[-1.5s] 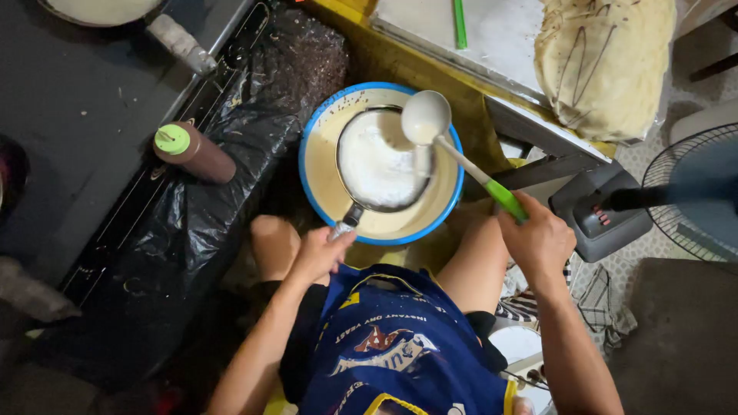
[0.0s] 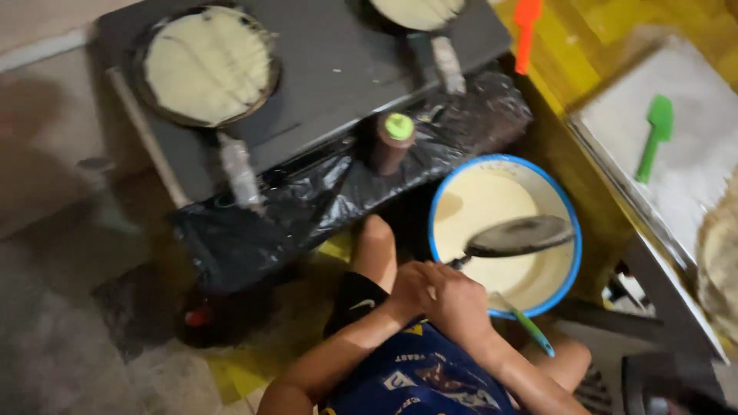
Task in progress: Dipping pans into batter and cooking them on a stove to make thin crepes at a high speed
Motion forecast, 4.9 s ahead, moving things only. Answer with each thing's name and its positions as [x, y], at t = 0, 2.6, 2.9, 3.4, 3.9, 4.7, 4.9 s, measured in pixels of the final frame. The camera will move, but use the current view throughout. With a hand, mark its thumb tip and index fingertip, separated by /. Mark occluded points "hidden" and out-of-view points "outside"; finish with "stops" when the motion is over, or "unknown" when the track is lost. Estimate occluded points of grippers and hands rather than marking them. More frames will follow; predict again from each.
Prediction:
black crepe pan with wrapped handle: [519, 236] hidden hidden [222, 69] stops
black crepe pan with wrapped handle: [208, 66] outside [515, 103] [239, 164] [484, 242] [408, 166] [209, 161]
chocolate sauce squeeze bottle with green cap: [393, 143] [393, 143] [393, 143] [391, 136] [530, 270] [545, 207] [398, 150]
right hand: [423, 288]/[418, 263] [723, 330]/outside [550, 271]/[505, 287] [371, 161]/[414, 118] [518, 293]/[533, 260] [517, 212]/[551, 193] [382, 174]/[411, 137]

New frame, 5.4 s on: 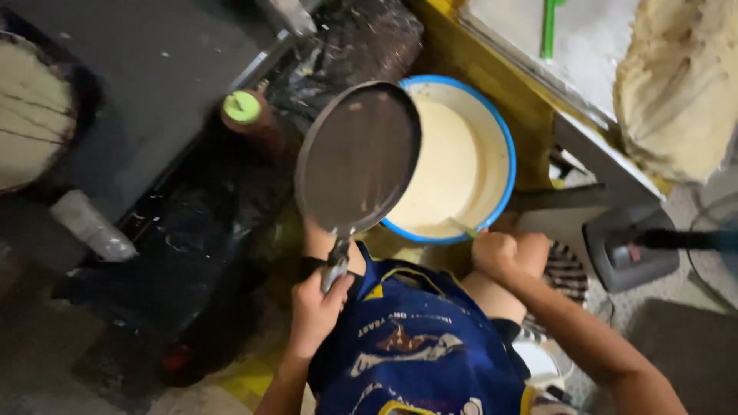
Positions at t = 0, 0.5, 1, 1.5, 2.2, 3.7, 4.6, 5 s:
black crepe pan with wrapped handle: [360, 157] [409, 153] [416, 135] [389, 133] [440, 170] [425, 173] [415, 158] outside
ladle with green handle: [467, 229] [527, 191] [496, 175] [497, 137] [500, 172] [484, 230] [488, 239] [488, 239]
left hand: [348, 278]/[340, 290] [372, 227]/[349, 236] [383, 198]/[375, 217] [364, 202]/[370, 224] [414, 205]/[406, 226] [369, 223]/[360, 220] [387, 218]/[379, 234] [299, 23]/[315, 61]
right hand: [477, 235]/[482, 235] [575, 214]/[570, 206] [547, 223]/[543, 192] [542, 189]/[535, 160] [535, 224]/[538, 197] [510, 247]/[502, 257] outside outside

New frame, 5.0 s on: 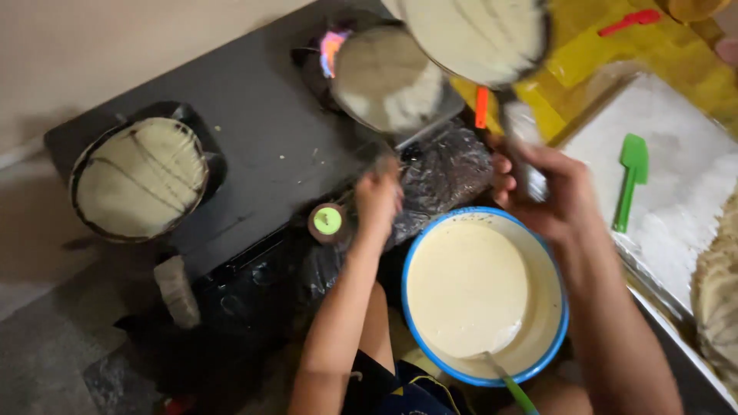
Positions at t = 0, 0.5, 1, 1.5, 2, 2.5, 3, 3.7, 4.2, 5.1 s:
black crepe pan with wrapped handle: [386, 78] [357, 66] [360, 82] stops
black crepe pan with wrapped handle: [475, 32] [724, 337] outside outside [475, 181] [185, 255] [493, 346] [471, 302] [306, 254] [523, 325]
chocolate sauce squeeze bottle with green cap: [330, 225] [330, 225] [330, 225] [330, 225] [330, 225] [337, 225] [552, 398] [578, 376] [385, 201] [368, 215]
left hand: [393, 162]/[397, 192] [352, 128]/[365, 138] [377, 260]/[407, 285] [481, 335]/[477, 337] [496, 374]/[491, 343] [230, 374]/[242, 376] [436, 403]/[419, 410] [419, 382]/[410, 392] [308, 388]/[306, 392] [448, 403]/outside
right hand: [523, 156]/[492, 146] outside outside outside [471, 346]/[458, 330] [325, 251]/[340, 226] outside/[548, 374] [551, 364]/[594, 332] [379, 220]/[397, 190] outside

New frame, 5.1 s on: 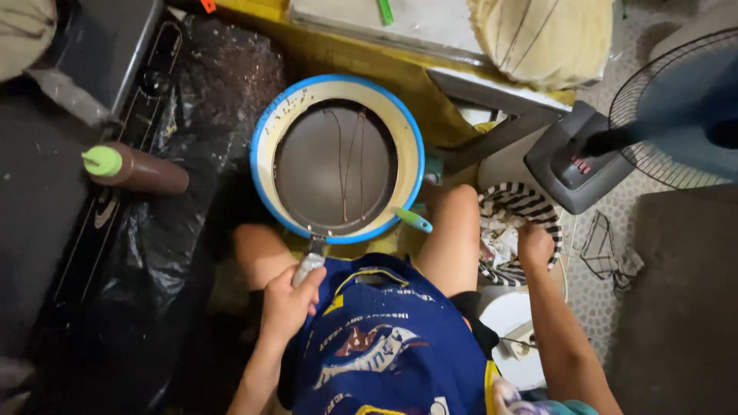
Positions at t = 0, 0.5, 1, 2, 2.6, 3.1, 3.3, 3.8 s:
black crepe pan with wrapped handle: [336, 167] [272, 196] [271, 192] [265, 175] [330, 188] [342, 182] [348, 185] [297, 196]
ladle with green handle: [409, 218] [399, 212] [420, 175] [336, 142] [385, 162] [409, 156] [402, 153] [407, 204]
left hand: [320, 271]/[315, 288] [288, 274]/[278, 288] [286, 253]/[269, 264] [288, 237]/[308, 247] [334, 221]/[337, 238] [349, 252]/[343, 262] [349, 254]/[344, 265] [282, 257]/[267, 240]
right hand: [523, 226]/[528, 236] [415, 220]/[420, 217] [482, 179]/[476, 173] [416, 174]/[397, 150] [444, 207]/[438, 174] [472, 209]/[466, 184] [460, 204]/[455, 176] [439, 221]/[434, 210]

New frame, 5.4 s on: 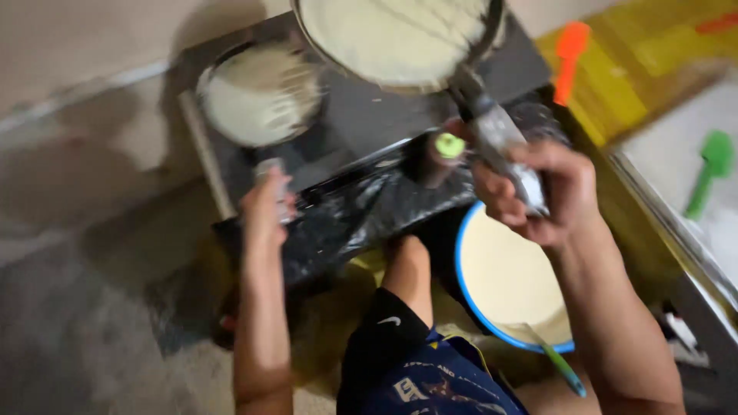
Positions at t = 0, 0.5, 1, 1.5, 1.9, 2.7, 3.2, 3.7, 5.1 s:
black crepe pan with wrapped handle: [394, 29] outside outside outside [344, 158] [503, 280] [550, 303] [331, 184] [524, 258]
black crepe pan with wrapped handle: [261, 95] hidden hidden hidden [294, 120] stops
ladle with green handle: [553, 357] [553, 357] [553, 357] [553, 357] [553, 357] [553, 357] [553, 357] hidden [619, 348]
chocolate sauce squeeze bottle with green cap: [442, 159] [442, 159] [442, 159] [442, 159] [442, 159] [564, 329] [624, 377] [476, 200] [423, 180]
right hand: [520, 158]/[456, 138] outside outside [728, 225]/[733, 239] [465, 261]/[444, 278] [545, 350]/[567, 304] [616, 394]/[636, 367] [453, 214]/[480, 188] outside/[663, 390]

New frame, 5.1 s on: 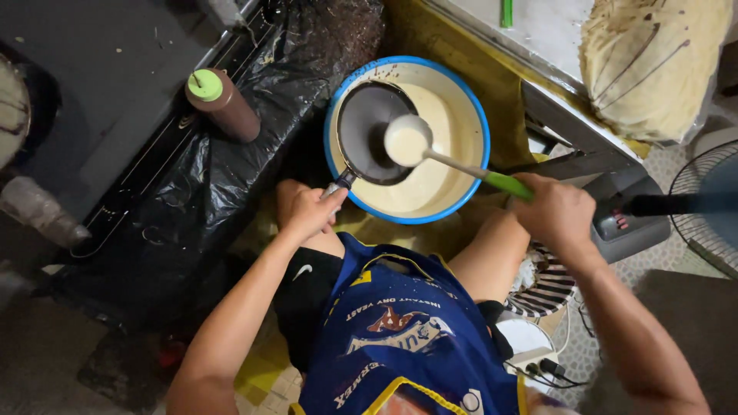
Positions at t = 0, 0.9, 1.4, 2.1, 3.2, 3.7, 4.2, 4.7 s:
black crepe pan with wrapped handle: [377, 133] [353, 96] [401, 149] [424, 141] [406, 149] [393, 118] outside outside
ladle with green handle: [459, 166] [438, 130] [450, 146] [459, 142] [452, 200] [438, 202] [454, 205] [454, 205]
left hand: [345, 190]/[332, 208] [368, 199]/[369, 213] [377, 186]/[366, 208] [391, 226]/[382, 237] [343, 199]/[332, 194] [354, 196]/[340, 204] [321, 87]/[326, 107] outside
right hand: [520, 201]/[517, 180] [502, 185]/[495, 155] [494, 194]/[496, 171] [511, 200]/[513, 171] [480, 212]/[474, 221] [422, 194]/[430, 171] outside outside

